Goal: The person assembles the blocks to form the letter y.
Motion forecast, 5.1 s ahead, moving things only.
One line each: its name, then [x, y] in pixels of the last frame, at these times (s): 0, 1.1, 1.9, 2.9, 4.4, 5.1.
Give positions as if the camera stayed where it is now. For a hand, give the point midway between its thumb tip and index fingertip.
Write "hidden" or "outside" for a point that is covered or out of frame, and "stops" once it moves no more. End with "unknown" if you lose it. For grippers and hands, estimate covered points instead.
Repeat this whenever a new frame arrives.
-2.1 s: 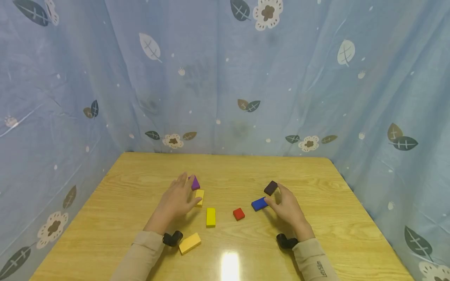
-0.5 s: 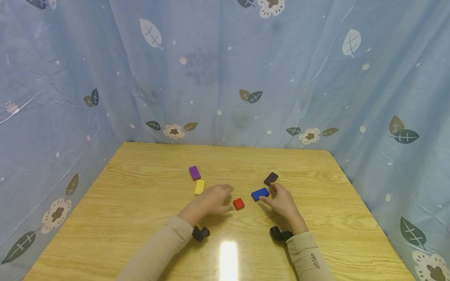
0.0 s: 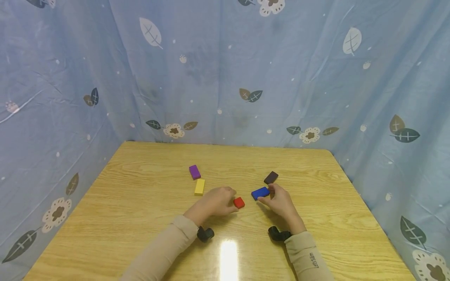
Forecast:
small red square block: [239, 203] [239, 202] [239, 202] [239, 201] [248, 198] [250, 196]
left hand: [237, 205] [238, 208] [237, 208] [237, 207] [246, 203] [248, 201]

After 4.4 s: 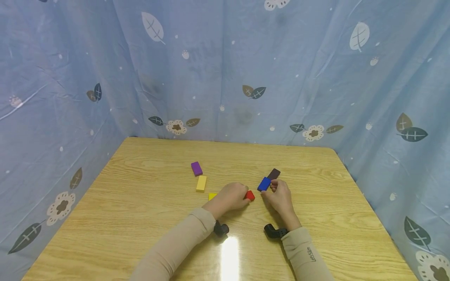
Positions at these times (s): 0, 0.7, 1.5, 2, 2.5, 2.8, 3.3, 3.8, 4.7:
right hand: [269, 188] [270, 187] [271, 186] [272, 185] [273, 182] [272, 180] stops

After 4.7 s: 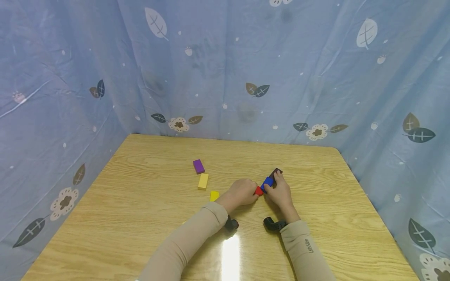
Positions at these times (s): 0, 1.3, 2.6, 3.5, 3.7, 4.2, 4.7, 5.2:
left hand: [256, 196] [245, 189] [209, 179] stops

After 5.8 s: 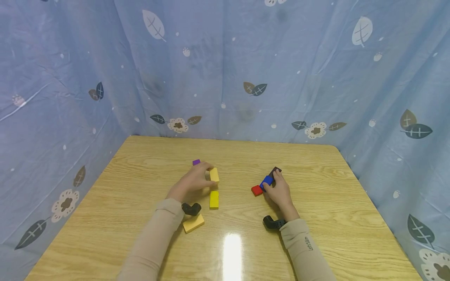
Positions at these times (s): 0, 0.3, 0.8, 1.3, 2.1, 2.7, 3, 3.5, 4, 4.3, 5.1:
pale yellow rectangular block: [214, 175] [221, 173] [232, 173] [238, 175] [244, 181] [246, 181] stops
left hand: [216, 176] [223, 175] [234, 175] [240, 178] [245, 184] [248, 185] stops

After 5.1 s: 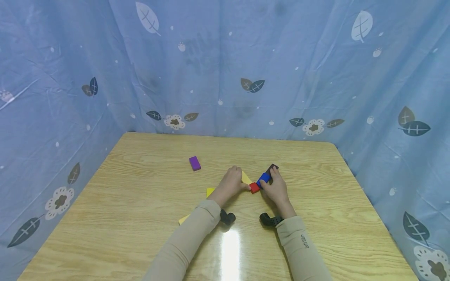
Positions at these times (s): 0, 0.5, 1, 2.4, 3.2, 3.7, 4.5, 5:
left hand: [248, 183] [247, 183] [247, 184] [214, 164] [196, 162] stops

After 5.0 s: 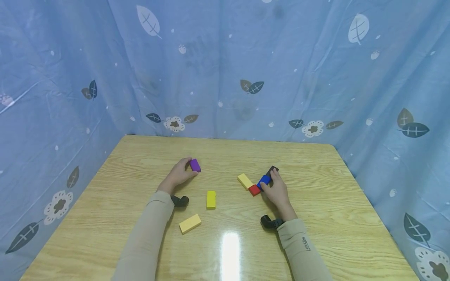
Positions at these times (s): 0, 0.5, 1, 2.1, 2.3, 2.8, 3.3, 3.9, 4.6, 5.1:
purple rectangular block: [195, 165] [195, 165] [195, 165] [215, 162] [219, 163] [227, 165] [232, 166] [236, 167] stops
left hand: [194, 166] [194, 166] [194, 165] [215, 163] [220, 164] [228, 166] [233, 167] [236, 168] stops

